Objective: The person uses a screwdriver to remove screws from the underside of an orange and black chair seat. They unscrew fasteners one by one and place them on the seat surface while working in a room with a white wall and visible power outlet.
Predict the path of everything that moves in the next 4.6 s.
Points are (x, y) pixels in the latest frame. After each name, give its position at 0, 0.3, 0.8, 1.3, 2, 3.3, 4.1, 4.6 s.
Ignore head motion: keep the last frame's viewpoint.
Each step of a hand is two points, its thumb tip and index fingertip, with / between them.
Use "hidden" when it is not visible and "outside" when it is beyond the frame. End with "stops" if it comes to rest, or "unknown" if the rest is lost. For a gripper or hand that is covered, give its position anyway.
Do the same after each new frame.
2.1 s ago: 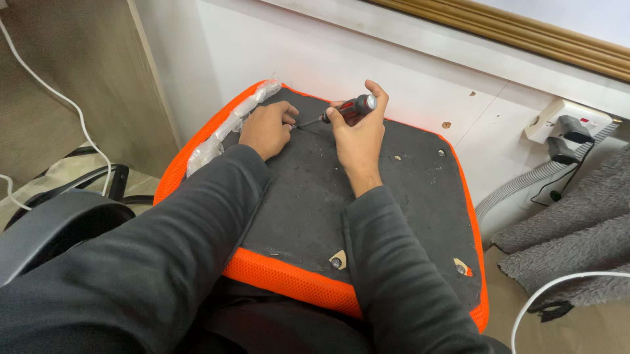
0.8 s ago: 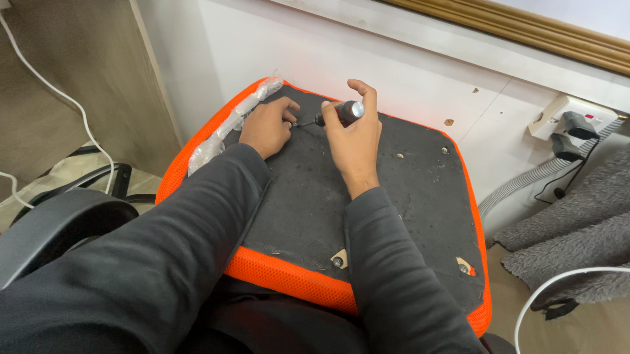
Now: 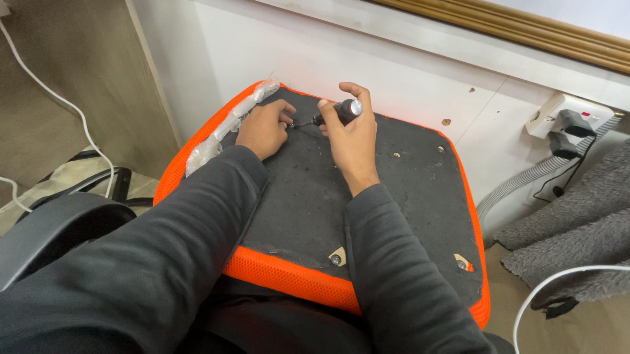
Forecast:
red and black screwdriver: (333, 114) (335, 118) (337, 119) (329, 109) (317, 89) (302, 61) (294, 62) (303, 68)
left hand: (280, 126)/(290, 113) (280, 126)/(291, 113) (281, 124)/(289, 108) (281, 120)/(288, 98) (285, 119)/(293, 103) (296, 104)/(298, 104) (300, 107)/(292, 110) (302, 108)/(296, 97)
right hand: (323, 102)/(339, 87) (326, 106)/(343, 92) (331, 105)/(342, 100) (323, 92)/(334, 88) (304, 68)/(322, 64) (313, 113)/(313, 102) (295, 119)/(309, 105) (295, 115)/(306, 103)

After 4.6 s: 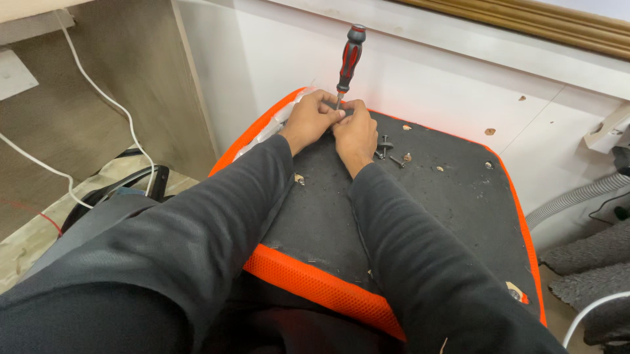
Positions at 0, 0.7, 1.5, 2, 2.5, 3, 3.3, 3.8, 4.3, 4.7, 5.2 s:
red and black screwdriver: (345, 75) (352, 73) (348, 70) (340, 71) (340, 72) (349, 73) (338, 69) (334, 68) (339, 69) (346, 68) (341, 65)
left hand: (342, 114)/(336, 103) (345, 104)/(341, 97) (348, 88)/(349, 81) (347, 89)/(340, 83) (345, 89)/(338, 90) (350, 90)/(346, 91) (340, 82)/(347, 84) (343, 85)/(342, 87) (339, 86)/(343, 85) (343, 83)/(346, 86) (343, 82)/(343, 76)
right hand: (334, 121)/(346, 110) (332, 122)/(349, 103) (331, 124)/(348, 106) (333, 118)/(343, 111) (331, 118)/(345, 110) (333, 119)/(345, 109) (333, 122)/(346, 111) (335, 120)/(352, 107) (335, 124)/(350, 111) (335, 124)/(348, 110) (345, 113)/(351, 105)

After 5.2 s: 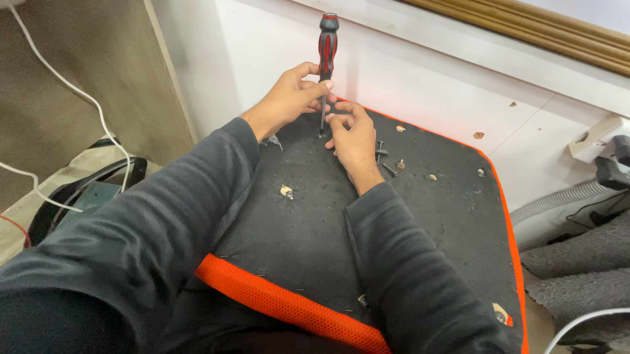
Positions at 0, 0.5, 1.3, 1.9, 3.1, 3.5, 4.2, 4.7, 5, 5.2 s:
red and black screwdriver: (326, 64) (330, 68) (334, 75) (327, 73) (323, 70) (324, 72) (328, 71) (328, 72) (333, 69) (340, 73)
left hand: (328, 84)/(328, 76) (329, 86)/(335, 84) (337, 97)/(330, 92) (333, 91)/(333, 89) (322, 82)/(332, 85) (328, 95)/(329, 91) (327, 119)/(324, 117) (327, 119)/(319, 116) (323, 123)/(320, 122) (322, 130)/(319, 128)
right hand: (331, 117)/(337, 107) (319, 124)/(333, 106) (319, 120)/(346, 94) (318, 124)/(335, 103) (321, 139)/(338, 108) (342, 120)/(351, 98) (337, 120)/(341, 108) (320, 106)/(335, 96) (327, 106)/(333, 98) (327, 106)/(335, 99)

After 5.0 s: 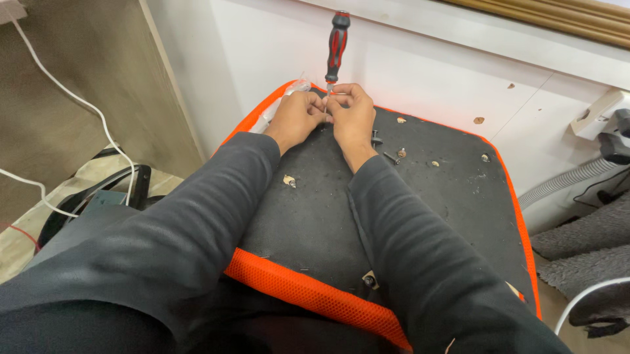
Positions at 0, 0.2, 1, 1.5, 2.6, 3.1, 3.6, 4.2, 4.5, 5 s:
red and black screwdriver: (334, 64) (340, 67) (342, 75) (374, 106) (366, 118) (364, 126) (371, 135) (377, 131) stops
left hand: (326, 117)/(322, 116) (324, 124)/(321, 122) (326, 128)/(317, 129) (316, 123)/(324, 115) (327, 138)/(331, 129) (336, 142)/(326, 98) (339, 138)/(327, 123) (318, 130)/(322, 119) (318, 131)/(322, 119) (328, 141)/(328, 115)
right hand: (329, 99)/(334, 91) (328, 100)/(336, 93) (326, 89)/(350, 74) (354, 94)/(366, 87) (355, 105)/(355, 106) (350, 117)/(348, 118) (352, 119)/(352, 121) (365, 122)/(383, 111) stops

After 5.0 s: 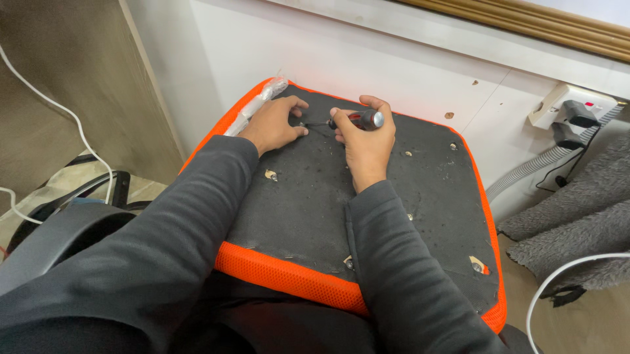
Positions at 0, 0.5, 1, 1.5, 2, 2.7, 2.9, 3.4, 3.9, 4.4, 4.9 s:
red and black screwdriver: (350, 121) (351, 121) (348, 120) (342, 120) (348, 122) (350, 118) (346, 117) (339, 109) (348, 105) (346, 100) (355, 119)
left hand: (305, 133)/(305, 108) (293, 123)/(301, 110) (286, 129)/(297, 113) (296, 127)/(302, 108) (311, 127)/(310, 124) (289, 121)/(296, 102) (289, 121)/(297, 103) (287, 121)/(296, 109) stops
right hand: (335, 111)/(358, 101) (335, 109)/(355, 101) (333, 104)/(350, 104) (329, 110)/(339, 109) (335, 110)/(355, 99) (344, 106)/(377, 80) (342, 104)/(370, 78) (338, 87)/(364, 64) (359, 84)/(377, 69) (355, 78)/(369, 63) (373, 101)/(385, 95)

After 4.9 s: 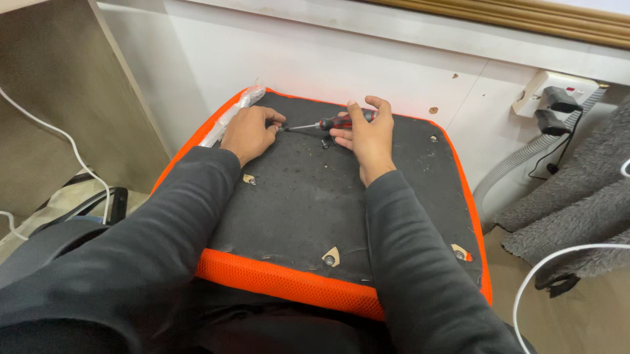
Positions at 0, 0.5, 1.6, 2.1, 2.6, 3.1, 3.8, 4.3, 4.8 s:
red and black screwdriver: (337, 122) (341, 120) (291, 76) (273, 66) (273, 67) (265, 66) (264, 65) (275, 67) (273, 67)
left hand: (274, 126)/(282, 119) (276, 127)/(284, 119) (289, 85)/(289, 75) (275, 76)/(275, 71) (275, 77)/(273, 67) (268, 74)/(267, 69) (267, 81)/(262, 65) (279, 96)/(282, 90) (283, 99)/(283, 96)
right hand: (352, 103)/(365, 97) (357, 102)/(375, 95) (313, 80)/(320, 71) (291, 113)/(293, 97) (300, 121)/(288, 106) (295, 118)/(284, 106) (297, 120)/(281, 109) (295, 120)/(292, 106) (280, 116)/(297, 106)

